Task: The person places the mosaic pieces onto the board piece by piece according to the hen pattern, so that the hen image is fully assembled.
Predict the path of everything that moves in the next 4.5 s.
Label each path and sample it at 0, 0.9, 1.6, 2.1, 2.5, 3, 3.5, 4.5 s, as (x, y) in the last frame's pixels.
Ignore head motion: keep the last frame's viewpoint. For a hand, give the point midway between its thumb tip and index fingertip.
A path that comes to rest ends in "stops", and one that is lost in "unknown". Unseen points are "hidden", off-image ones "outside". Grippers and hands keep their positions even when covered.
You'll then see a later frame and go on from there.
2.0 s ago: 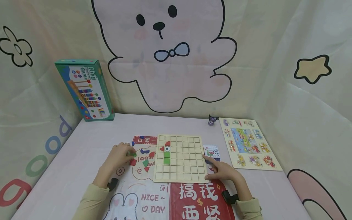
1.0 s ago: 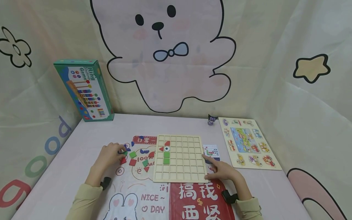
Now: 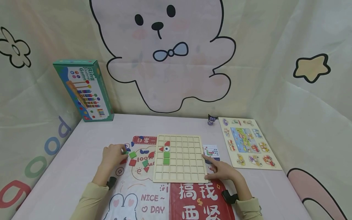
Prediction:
dark green quarter-circle tile: (125, 152) (133, 153) (144, 157) (153, 161) (160, 165) (164, 167) stops
left hand: (128, 154) (137, 154) (148, 159) (157, 163) (164, 167) (169, 170) (170, 171) (167, 168)

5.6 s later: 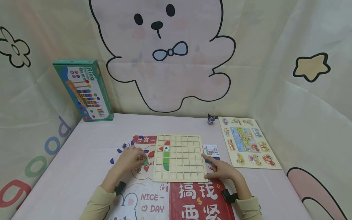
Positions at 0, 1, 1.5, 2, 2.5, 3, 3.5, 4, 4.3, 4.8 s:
light green square tile: hidden (132, 154) (133, 154) (139, 152) (149, 157) (157, 160) (164, 165) (171, 167) stops
left hand: (147, 161) (136, 155) (135, 154) (142, 153) (152, 157) (160, 161) (168, 166) (175, 169) stops

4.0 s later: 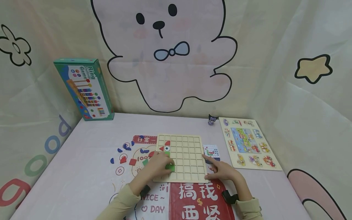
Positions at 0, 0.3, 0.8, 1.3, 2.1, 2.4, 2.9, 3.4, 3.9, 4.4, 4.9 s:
dark green quarter-circle tile: (145, 163) (145, 163) (145, 163) (145, 163) (145, 163) (145, 162) (148, 162) (156, 164) (165, 166) (171, 167) (176, 167)
left hand: (176, 169) (177, 169) (177, 169) (166, 165) (150, 163) (148, 163) (151, 164) (160, 165) (169, 168) (176, 168) (181, 169)

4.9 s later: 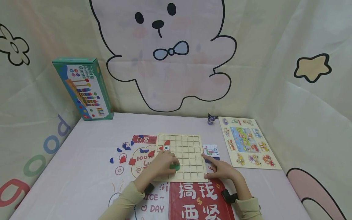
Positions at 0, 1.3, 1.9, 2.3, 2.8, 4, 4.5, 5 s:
left hand: (180, 169) (182, 169) (171, 165) (160, 163) (150, 163) (129, 162) (125, 163) (126, 163)

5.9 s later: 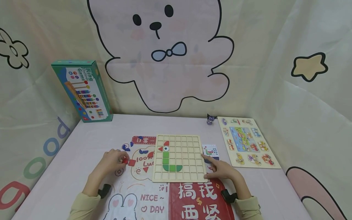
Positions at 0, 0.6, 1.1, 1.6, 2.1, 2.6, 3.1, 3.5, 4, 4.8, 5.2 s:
red quarter-circle tile: (125, 161) (140, 161) (153, 161) (162, 161) (168, 161) (171, 160) stops
left hand: (129, 163) (144, 163) (157, 164) (165, 165) (172, 165) (175, 163) (174, 163) (175, 162) (176, 161) (171, 160) (160, 160)

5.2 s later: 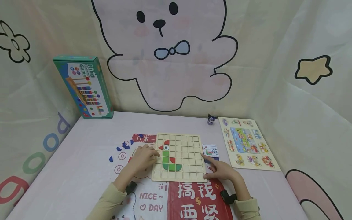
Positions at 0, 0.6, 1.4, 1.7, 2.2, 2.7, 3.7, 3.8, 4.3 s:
red square tile: (130, 159) (131, 160) (132, 160) (133, 161) (142, 161) (151, 161) (169, 162) (171, 162) (178, 161)
left hand: (161, 159) (148, 159) (135, 162) (137, 163) (144, 163) (154, 162) (173, 163) (174, 163) (181, 162)

